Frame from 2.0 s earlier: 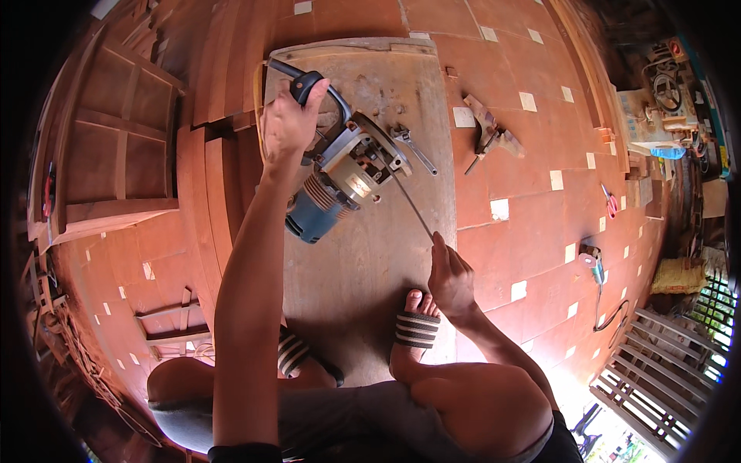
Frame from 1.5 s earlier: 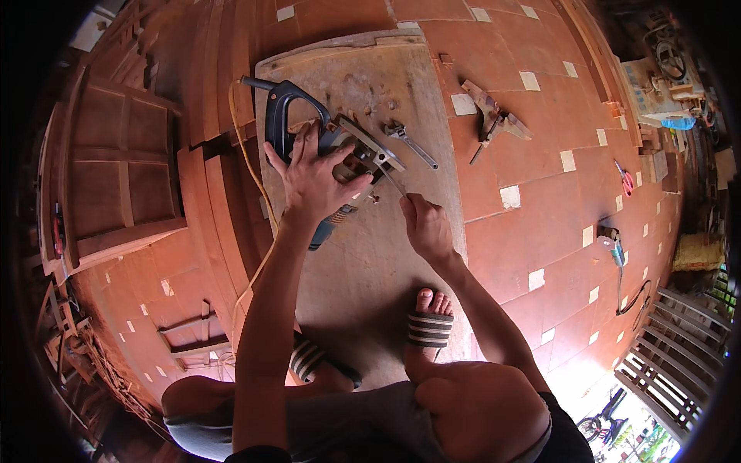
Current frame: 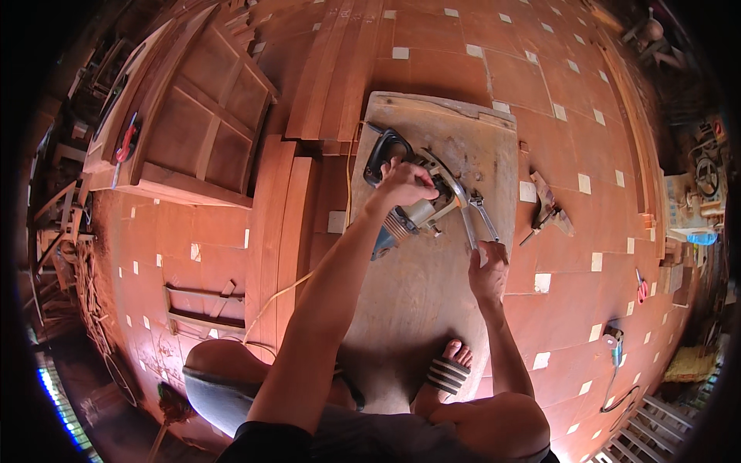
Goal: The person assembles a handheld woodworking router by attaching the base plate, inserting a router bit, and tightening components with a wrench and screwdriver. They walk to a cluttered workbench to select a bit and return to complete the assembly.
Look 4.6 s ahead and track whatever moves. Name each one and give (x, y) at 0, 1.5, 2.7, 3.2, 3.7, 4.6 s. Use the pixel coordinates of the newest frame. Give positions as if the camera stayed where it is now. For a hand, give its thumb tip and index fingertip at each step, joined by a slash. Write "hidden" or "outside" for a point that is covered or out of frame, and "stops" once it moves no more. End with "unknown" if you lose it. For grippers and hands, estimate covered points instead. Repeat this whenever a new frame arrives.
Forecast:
long steel combination wrench: (468, 226) (483, 242) stops
small dark collet nut: (433, 188) (438, 190) (429, 189) (431, 189) (433, 189) (392, 261)
left hand: (439, 200)/(430, 184) (439, 203)/(431, 192) (434, 201)/(427, 187) (435, 200)/(424, 187) (433, 201)/(426, 182) (395, 278)/(383, 257)
right hand: (478, 252)/(483, 244) (445, 171)/(449, 189) (441, 173)/(443, 189) (440, 172)/(441, 189) (445, 174)/(450, 178) (393, 265)/(389, 275)

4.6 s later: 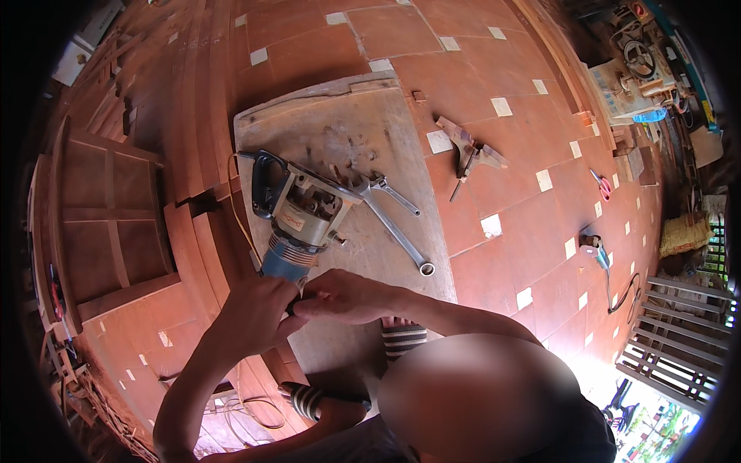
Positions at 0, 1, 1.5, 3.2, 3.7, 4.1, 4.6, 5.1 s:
small dark collet nut: (294, 307) (285, 390) (277, 274) hidden hidden outside outside hidden
left hand: (308, 318)/(289, 302) (306, 403)/(290, 386) (288, 301)/(288, 258) unknown
right hand: (298, 309)/(305, 312) (296, 390)/(309, 394) (290, 288)/(287, 284) unknown

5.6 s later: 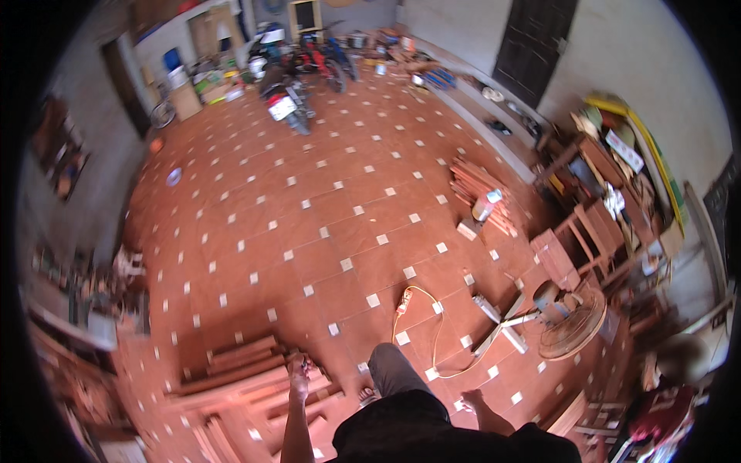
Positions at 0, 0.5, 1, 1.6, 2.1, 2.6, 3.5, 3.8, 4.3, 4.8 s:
small dark collet nut: (296, 360) (271, 226) (308, 113) (322, 80) (351, 51) (367, 41) (393, 70) (393, 70) (397, 68) (405, 72)
left hand: (295, 358)/(301, 363) (264, 219)/(269, 225) (305, 109)/(307, 112) (325, 78)/(325, 80) (349, 50)/(347, 51) (370, 41)/(369, 42) (395, 70)/(393, 71) (394, 71)/(393, 71) (400, 69)/(397, 69) (408, 71)/(405, 73)
right hand: (455, 394)/(456, 398) (409, 223)/(412, 228) (402, 181)/(405, 185) (408, 94)/(408, 96) (393, 100)/(390, 100) (411, 63)/(410, 65) (414, 78)/(418, 77) (409, 78)/(409, 79) (414, 63)/(415, 64) (414, 56)/(411, 59)

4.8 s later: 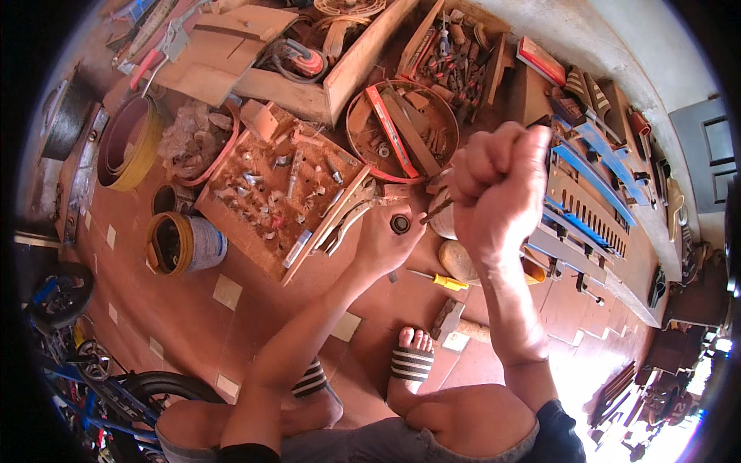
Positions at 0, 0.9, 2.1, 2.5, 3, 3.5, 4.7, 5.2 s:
small dark collet nut: (399, 223) (419, 237) (417, 241) (427, 240) (407, 228) hidden hidden hidden
thin dark metal rod: (439, 208) (437, 230) (441, 230) (434, 233) hidden hidden hidden hidden
long steel mortising chisel bit: hidden hidden hidden hidden hidden hidden (413, 105) (460, 105)
left hand: (426, 211)/(411, 229) (441, 230)/(425, 244) (447, 237)/(432, 250) (445, 233)/(431, 244) (427, 221)/(418, 239) (387, 225)/(389, 230) (402, 146)/(385, 153) (393, 127)/(391, 140)
right hand: (556, 124)/(508, 168) (560, 159)/(506, 202) (542, 170)/(494, 207) (528, 159)/(488, 202) (492, 93)/(470, 117) (377, 118)/(380, 122) (427, 124)/(427, 127) (484, 133)/(476, 139)

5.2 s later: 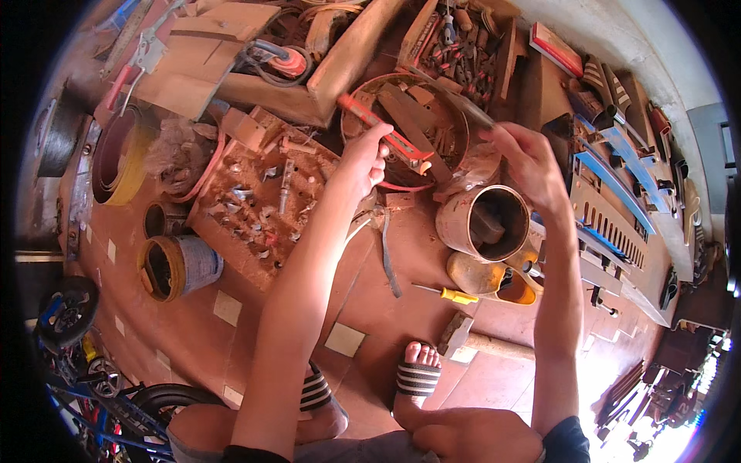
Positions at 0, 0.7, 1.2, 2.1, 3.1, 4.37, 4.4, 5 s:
small dark collet nut: hidden (419, 224) (385, 241) (389, 220) (367, 225) hidden hidden hidden
long red and black plastic bit case: (386, 133) (418, 228) (380, 243) (379, 235) (391, 240) (394, 265) stops
long steel mortising chisel bit: (461, 102) (432, 104) (388, 128) (381, 117) (412, 120) (406, 129) (406, 129) (407, 142)
left hand: (385, 128)/(383, 142) (411, 193)/(417, 213) (411, 225)/(408, 219) (414, 211)/(417, 184) (392, 211)/(399, 206) (403, 233)/(409, 218) (402, 234)/(407, 219) (409, 240)/(402, 217)
right hand: (491, 136)/(481, 141) (456, 165)/(440, 170) (420, 172)/(415, 172) (414, 167)/(413, 160) (426, 167)/(421, 165) (429, 176)/(427, 174) (429, 177)/(428, 175) (436, 190)/(432, 188)

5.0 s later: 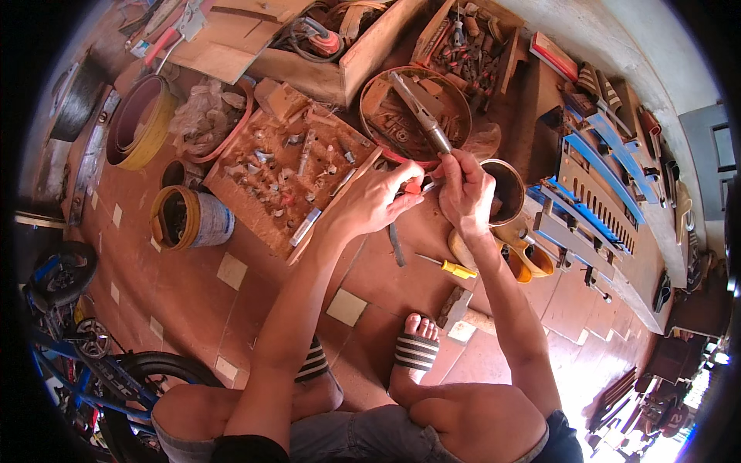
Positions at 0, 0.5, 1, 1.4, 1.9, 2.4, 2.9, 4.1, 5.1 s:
long red and black plastic bit case: (415, 185) (419, 183) (425, 196) (425, 191) (433, 186) (427, 180) (412, 193) (408, 205) (405, 209)
long steel mortising chisel bit: (424, 116) (440, 113) (432, 120) (429, 119) (454, 113) (492, 186) (443, 191) (466, 215) hidden
left hand: (420, 198)/(416, 177) (419, 189)/(411, 189) (431, 200)/(417, 184) (427, 203)/(421, 179) (437, 198)/(426, 179) (442, 191)/(429, 173) (411, 181)/(410, 189) (362, 191)/(368, 200) (373, 192)/(380, 197)
right hand: (446, 156)/(442, 156) (452, 151)/(439, 162) (425, 171)/(444, 176) (431, 173)/(444, 168) (459, 157)/(467, 163) (530, 197)/(536, 195) (470, 194)/(481, 188) (475, 223)/(482, 219) (444, 228)/(441, 176)

